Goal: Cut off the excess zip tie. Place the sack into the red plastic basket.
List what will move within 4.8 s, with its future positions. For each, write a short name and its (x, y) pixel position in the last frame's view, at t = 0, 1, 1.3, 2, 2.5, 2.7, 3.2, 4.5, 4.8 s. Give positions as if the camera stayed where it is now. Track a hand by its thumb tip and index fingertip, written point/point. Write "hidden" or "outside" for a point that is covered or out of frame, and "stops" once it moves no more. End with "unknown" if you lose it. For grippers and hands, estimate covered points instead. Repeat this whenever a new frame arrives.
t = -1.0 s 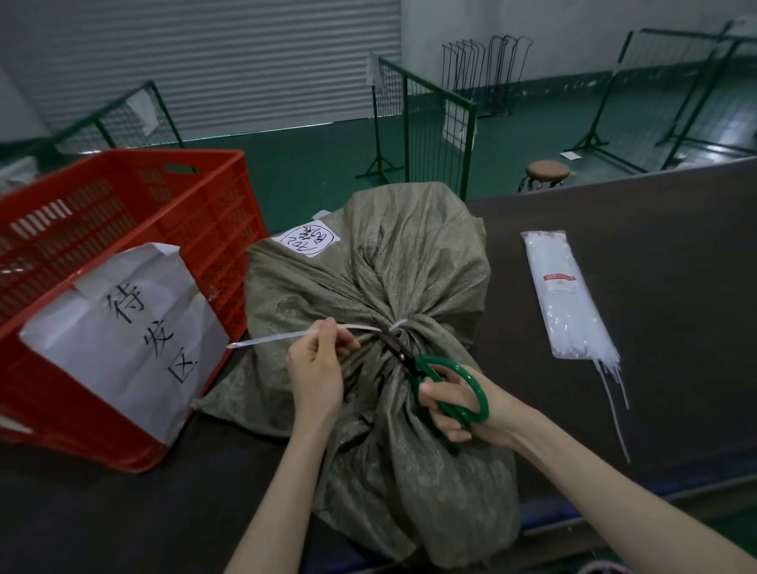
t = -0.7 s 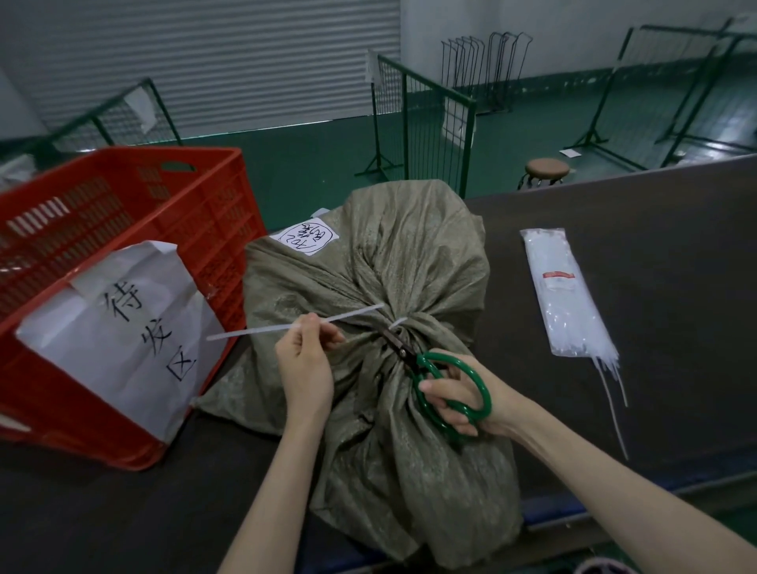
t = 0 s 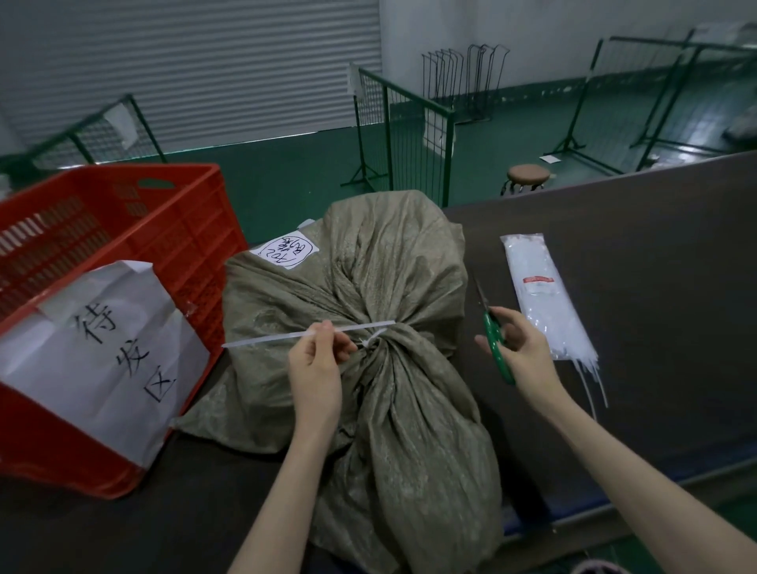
green-handled scissors: (493, 331) (496, 386) (500, 397) stops
white zip tie tail: (310, 333) (344, 343) (376, 342) (606, 386) outside outside outside hidden hidden
left hand: (322, 321)/(348, 344) (359, 337)/(381, 363) (397, 335)/(412, 367) (537, 396)/(550, 395) (614, 457)/(625, 461) (626, 473)/(636, 477) (623, 478)/(634, 481) (360, 357)/(365, 345) (285, 365)/(276, 345)
right hand: (475, 343)/(485, 314) (505, 387)/(506, 381) (469, 333)/(463, 328) (635, 421)/(636, 428) outside outside outside (462, 339)/(463, 331) (421, 303)/(431, 280)

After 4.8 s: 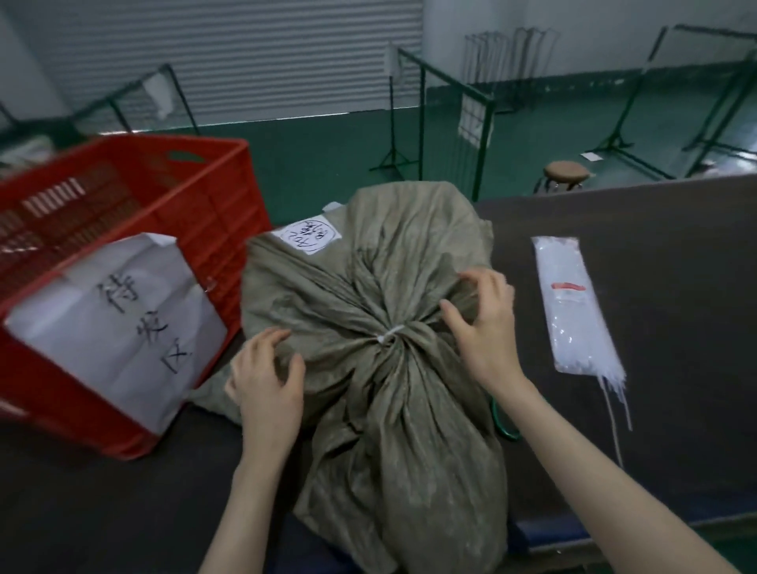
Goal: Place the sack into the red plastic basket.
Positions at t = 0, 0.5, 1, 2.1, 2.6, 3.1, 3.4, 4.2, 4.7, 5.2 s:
olive green woven sack: (381, 343) (380, 341) (380, 344) (369, 210) (215, 97) (53, 136) (47, 167) (126, 239) (96, 242) (59, 236)
left hand: (296, 354)/(290, 332) (290, 339)/(262, 344) (291, 345)/(297, 349) (230, 252)/(218, 235) (12, 192)/outside outside outside (92, 248)/(37, 197) (201, 305)/(181, 235) (50, 188)/(69, 172)
right hand: (442, 304)/(455, 280) (446, 259)/(493, 252) (456, 275)/(471, 270) (505, 179)/(507, 164) (381, 71)/(372, 56) (146, 3)/(184, 15) outside/(149, 27) (163, 149)/(181, 136) (183, 234)/(189, 215) (186, 200)/(170, 196)

